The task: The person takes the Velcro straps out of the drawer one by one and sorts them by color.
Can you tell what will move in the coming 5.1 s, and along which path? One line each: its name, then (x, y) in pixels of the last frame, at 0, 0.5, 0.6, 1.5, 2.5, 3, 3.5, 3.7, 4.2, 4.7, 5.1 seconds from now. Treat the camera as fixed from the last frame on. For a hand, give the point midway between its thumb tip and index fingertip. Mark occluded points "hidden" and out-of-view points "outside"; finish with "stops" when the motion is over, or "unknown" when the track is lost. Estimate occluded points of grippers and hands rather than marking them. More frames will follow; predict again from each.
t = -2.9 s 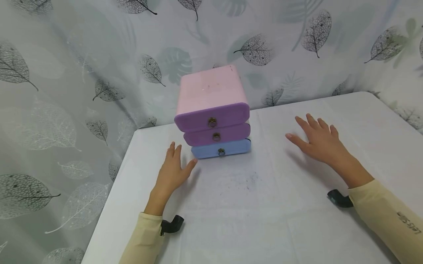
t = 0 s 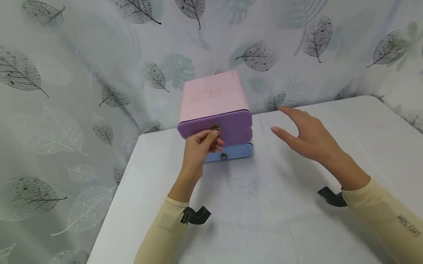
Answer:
purple top drawer: (215, 125) (216, 132) (215, 133) (216, 142) stops
green Velcro strap roll: hidden hidden hidden (230, 128) (229, 133) (229, 133) (230, 134) (229, 133) (230, 131) (233, 124) (241, 118)
left hand: (220, 134) (220, 144) (220, 146) (221, 160) (223, 166) stops
right hand: (279, 118) (256, 112) (251, 112) (233, 123) (224, 135) (225, 136) (227, 141) (226, 140) (227, 137) (229, 130) (237, 125)

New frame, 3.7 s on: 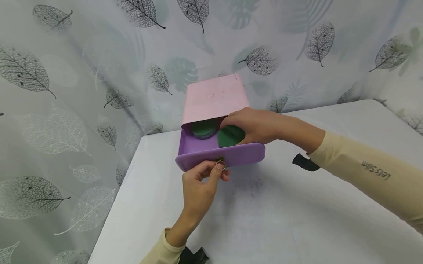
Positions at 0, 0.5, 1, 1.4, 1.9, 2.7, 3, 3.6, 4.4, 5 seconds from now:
green Velcro strap roll: (231, 135) (232, 134) (235, 127) (243, 121) (263, 114) (279, 111) (279, 113) (276, 126) (277, 135) (277, 144)
right hand: (229, 142) (229, 139) (232, 133) (239, 127) (258, 120) (274, 114) (274, 116) (272, 129) (274, 137) (276, 145)

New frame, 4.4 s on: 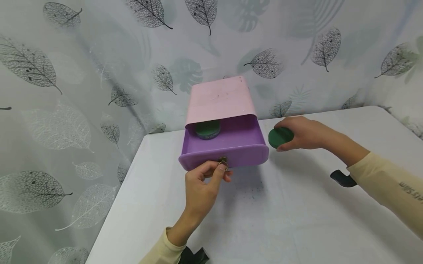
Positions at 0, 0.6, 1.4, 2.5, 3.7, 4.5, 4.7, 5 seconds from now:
purple top drawer: (223, 145) (223, 145) (223, 146) (224, 146) (225, 156) stops
green Velcro strap roll: (282, 138) (281, 147) (280, 153) (285, 158) stops
green Velcro strap roll: (208, 130) (208, 130) (208, 130) (208, 130) (207, 134) (212, 140) (214, 143) (215, 145)
right hand: (279, 140) (280, 148) (279, 154) (252, 119) (211, 139) (209, 144) (210, 146) (211, 148)

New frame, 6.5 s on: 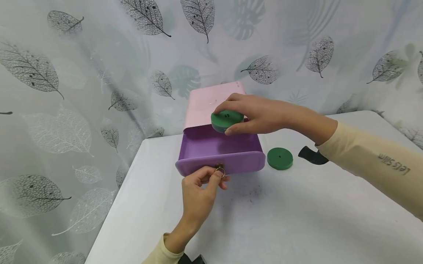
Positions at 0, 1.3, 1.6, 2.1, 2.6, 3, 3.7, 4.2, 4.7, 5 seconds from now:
green Velcro strap roll: (227, 120) (265, 110) (274, 112) (288, 117) (298, 129) (302, 139) (307, 148) (309, 154) stops
right hand: (223, 125) (261, 114) (270, 115) (283, 120) (294, 131) (299, 141) (305, 150) (307, 154) stops

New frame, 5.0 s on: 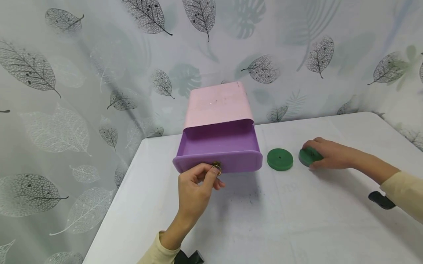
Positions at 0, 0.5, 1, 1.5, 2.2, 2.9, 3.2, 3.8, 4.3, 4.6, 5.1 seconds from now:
purple top drawer: (218, 150) (219, 149) (220, 138) (219, 131) stops
purple middle drawer: hidden hidden hidden (224, 146) (224, 146) (224, 146) (220, 145) (222, 148) (223, 154) (223, 157) (223, 164)
left hand: (219, 173) (220, 171) (224, 153) (223, 141) (217, 157) (224, 154) (225, 153) (225, 158) (224, 166) (223, 171) (224, 182)
right hand: (308, 156) (277, 129) (259, 126) (250, 136) (237, 153) (229, 158) (230, 154) (235, 139) (234, 136) (234, 137) (236, 144)

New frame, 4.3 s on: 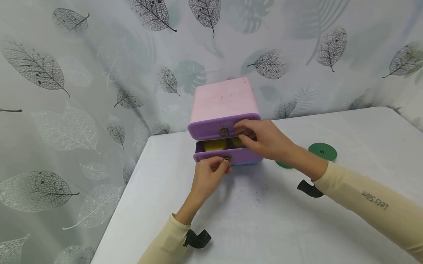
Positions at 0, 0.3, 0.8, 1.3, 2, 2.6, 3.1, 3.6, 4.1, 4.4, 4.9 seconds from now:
purple middle drawer: (228, 153) (228, 157) (228, 164) (230, 167) stops
yellow Velcro strap roll: (238, 142) (238, 142) (238, 142) (243, 153) (243, 156) (246, 152) (255, 149) (271, 147) (281, 155) (285, 160) (290, 174)
left hand: (230, 164) (229, 169) (230, 181) (232, 187) stops
right hand: (239, 134) (239, 135) (242, 143) (241, 154) (241, 159) (243, 155) (253, 151) (269, 150) (278, 157) (282, 162) (287, 175)

